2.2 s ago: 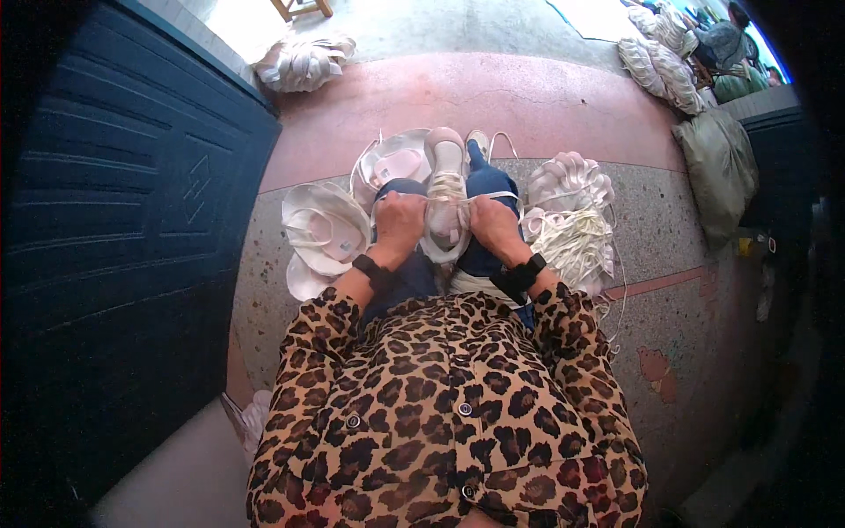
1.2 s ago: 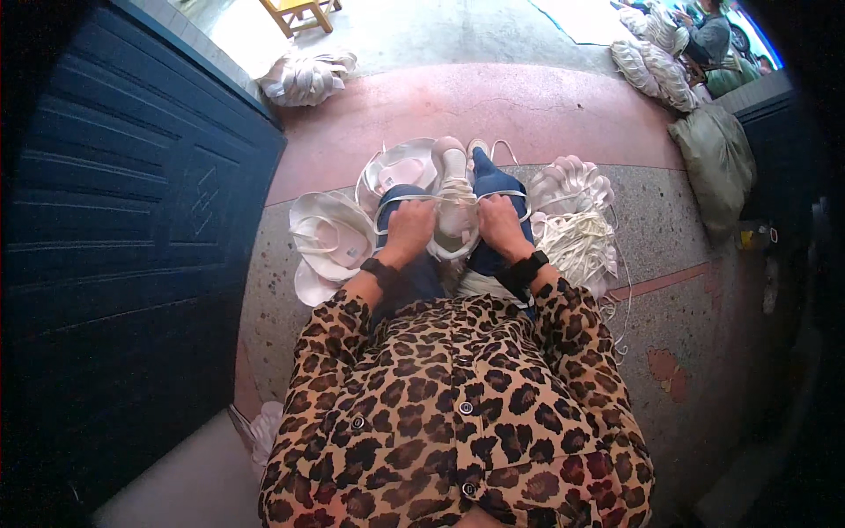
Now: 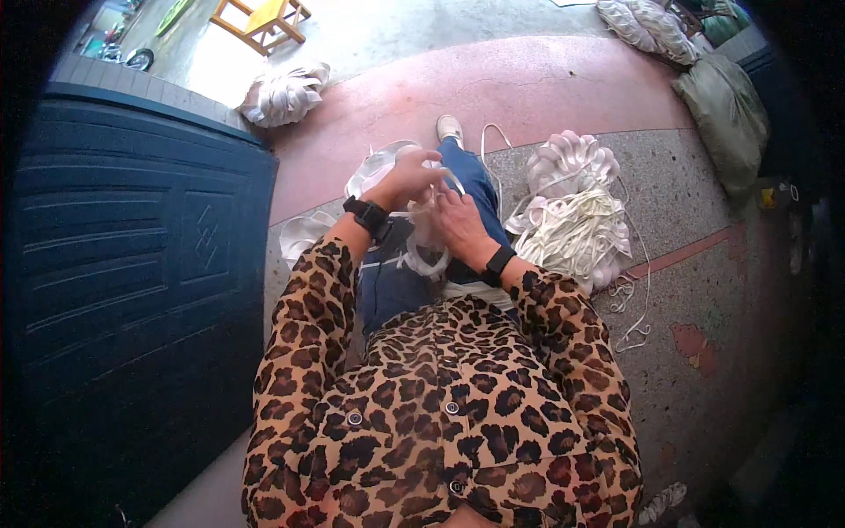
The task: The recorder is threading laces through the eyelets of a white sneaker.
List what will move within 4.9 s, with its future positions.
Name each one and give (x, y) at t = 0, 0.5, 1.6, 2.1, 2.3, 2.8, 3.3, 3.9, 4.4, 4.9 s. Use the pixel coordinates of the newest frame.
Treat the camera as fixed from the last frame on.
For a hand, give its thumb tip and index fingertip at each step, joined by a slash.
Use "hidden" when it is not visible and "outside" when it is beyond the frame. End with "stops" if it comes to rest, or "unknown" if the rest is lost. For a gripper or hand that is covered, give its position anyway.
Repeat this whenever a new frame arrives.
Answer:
white and pink sneaker upper: (425, 224) (427, 222) (426, 211) (424, 201) (426, 203) (431, 215) (429, 216) (421, 193) (422, 217) (427, 211)
white shoelace: (449, 182) (472, 217) (421, 212) (420, 207) (420, 208) (422, 228) (425, 236) (445, 237) (421, 224) (425, 218)
left hand: (445, 176)/(442, 161) (463, 207)/(461, 201) (399, 223)/(403, 201) (398, 216)/(402, 209) (391, 210)/(397, 205) (408, 219)/(413, 215) (416, 202)/(416, 195) (447, 246)/(462, 233) (262, 247)/(260, 247) (430, 239)/(437, 244)
right hand: (440, 222)/(438, 211) (552, 198)/(557, 198) (445, 234)/(441, 236) (414, 233)/(418, 231) (418, 235)/(421, 230) (548, 263)/(547, 269) (557, 294)/(554, 304) (544, 266)/(533, 265) (587, 256)/(594, 250) (450, 235)/(462, 228)

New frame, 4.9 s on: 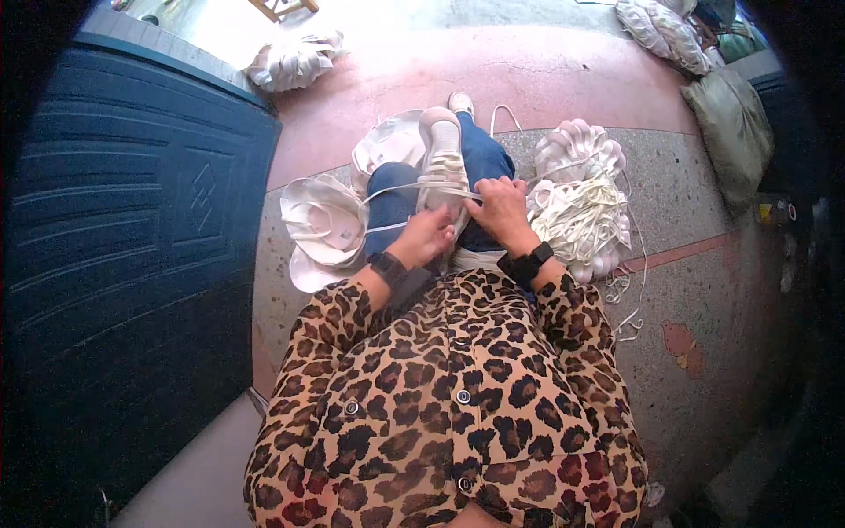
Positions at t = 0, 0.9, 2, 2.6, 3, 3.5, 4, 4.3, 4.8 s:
left hand: (447, 206)/(453, 212) (431, 203)/(443, 206) (412, 198)/(417, 183) (379, 161)/(377, 173) (388, 194)/(381, 185) (376, 180)/(374, 181) (340, 137)/(349, 133) (409, 202)/(408, 202) (417, 196)/(415, 197)
right hand: (469, 203)/(482, 197) (492, 207)/(493, 209) (513, 167)/(502, 158) (487, 225)/(488, 223) (485, 207)/(485, 209) (482, 201)/(481, 198) (477, 199)/(477, 193) (473, 203)/(471, 198) (471, 203)/(477, 197)

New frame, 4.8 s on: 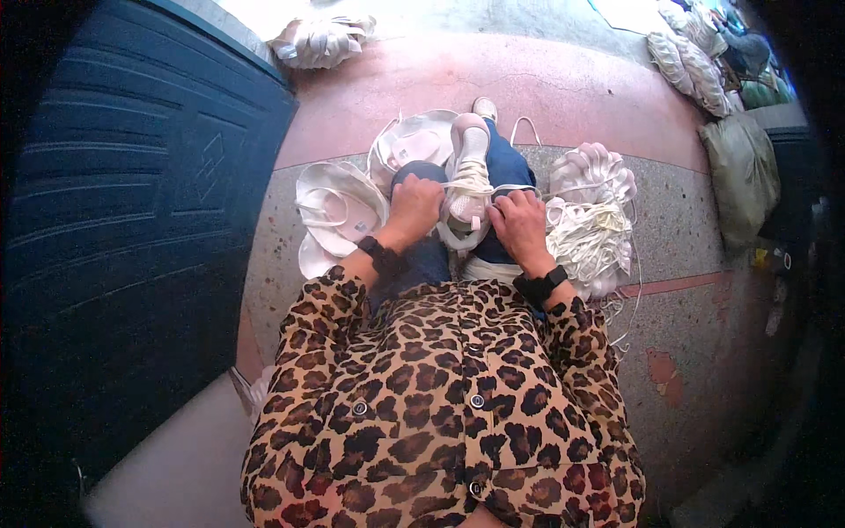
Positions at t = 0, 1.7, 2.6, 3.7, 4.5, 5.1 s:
white and pink sneaker upper: (467, 185) (464, 184) (467, 182) (471, 193) (471, 193) (450, 184)
white shoelace: (470, 183) (465, 182) (467, 180) (487, 180) (464, 181) (464, 181)
left hand: (440, 196)/(437, 197) (437, 199)/(439, 197) (444, 212)/(447, 205) (499, 160)/(494, 162) (291, 210)/(284, 204) (320, 204)/(309, 188)
right hand: (493, 212)/(499, 206) (488, 213)/(487, 205) (477, 224)/(480, 218) (509, 160)/(504, 153) (561, 211)/(560, 203) (489, 223)/(485, 216)

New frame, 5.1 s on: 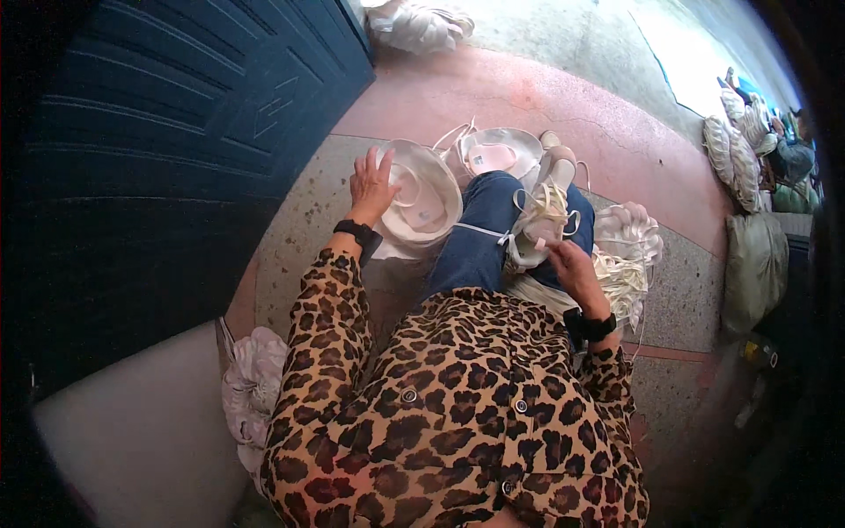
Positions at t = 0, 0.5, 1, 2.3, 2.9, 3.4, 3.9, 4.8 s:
white and pink sneaker upper: (420, 194) (420, 194) (420, 194) (418, 177) (508, 185) (510, 188) (532, 214) (556, 219)
white shoelace: (407, 189) (402, 189) (322, 195) (381, 191) (456, 158) (459, 167) (476, 159) (516, 204)
left hand: (394, 188)/(388, 170) (388, 179)/(385, 167) (280, 210)/(281, 206) (375, 147)/(369, 157) (422, 179)/(429, 177) (474, 219)/(475, 208) (453, 207)/(449, 191) (514, 249)/(527, 227)
right hand: (554, 255)/(551, 247) (541, 263)/(541, 256) (551, 272)/(551, 264) (511, 259)/(513, 245) (515, 214)/(511, 202) (517, 222)/(517, 207) (553, 240)/(549, 221) (561, 241)/(553, 243)

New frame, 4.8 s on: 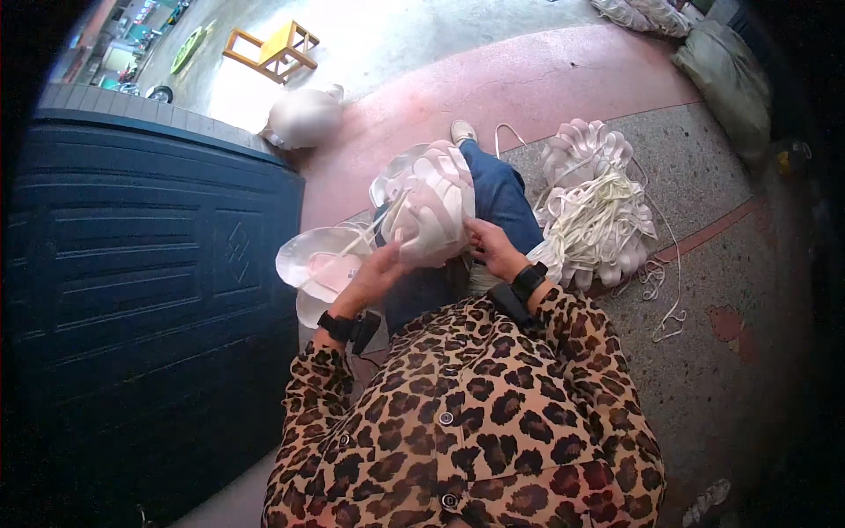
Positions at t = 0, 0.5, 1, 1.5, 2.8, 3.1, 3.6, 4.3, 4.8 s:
white shoelace: (375, 227) (375, 227) (375, 227) (375, 227) (414, 214) (410, 182) (429, 182) (408, 190) (418, 187)
left hand: (406, 265)/(409, 238) (432, 253)/(435, 230) (439, 258)/(455, 234) (442, 255)/(464, 242) (355, 251)/(357, 250) (254, 239)/(257, 214) (223, 243)/(235, 233) (162, 295)/(166, 289) (251, 209)/(258, 210)
right hand: (467, 222)/(462, 229) (480, 200)/(465, 195) (475, 209)/(455, 209) (457, 220)/(469, 212) (473, 190)/(468, 185) (587, 169)/(583, 162) (682, 223)/(680, 222) (684, 260)/(682, 259) (578, 188)/(570, 185)

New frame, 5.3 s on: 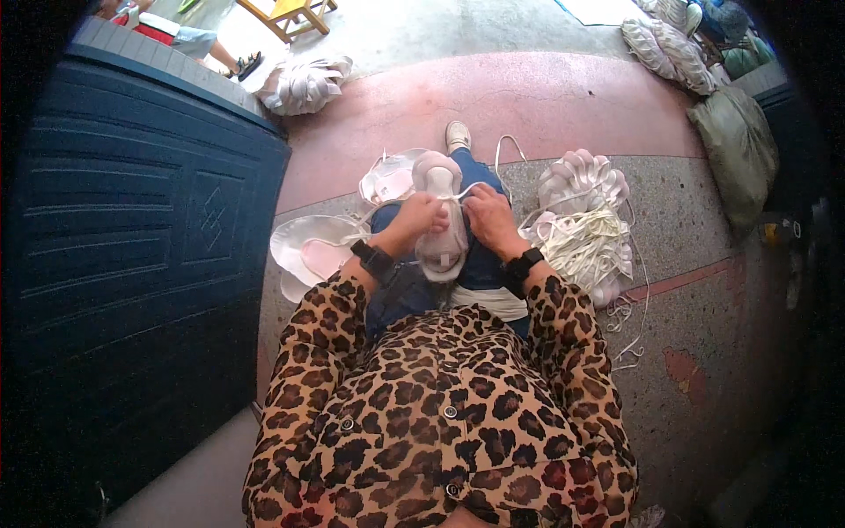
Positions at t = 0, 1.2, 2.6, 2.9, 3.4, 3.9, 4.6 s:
white shoelace: (453, 197) (449, 195) (452, 204) (457, 202) (470, 206) (464, 235) (426, 195)
left hand: (440, 202)/(444, 209) (440, 200)/(441, 199) (440, 280)/(431, 284) (398, 247)/(406, 232) (466, 181)/(467, 182) (453, 188)/(459, 188) (419, 208)/(418, 210)
right hand: (467, 210)/(468, 208) (456, 214)/(466, 206) (452, 258)/(441, 246) (639, 270)/(641, 259) (498, 205)/(488, 205) (468, 262)/(475, 267) (434, 196)/(444, 190)

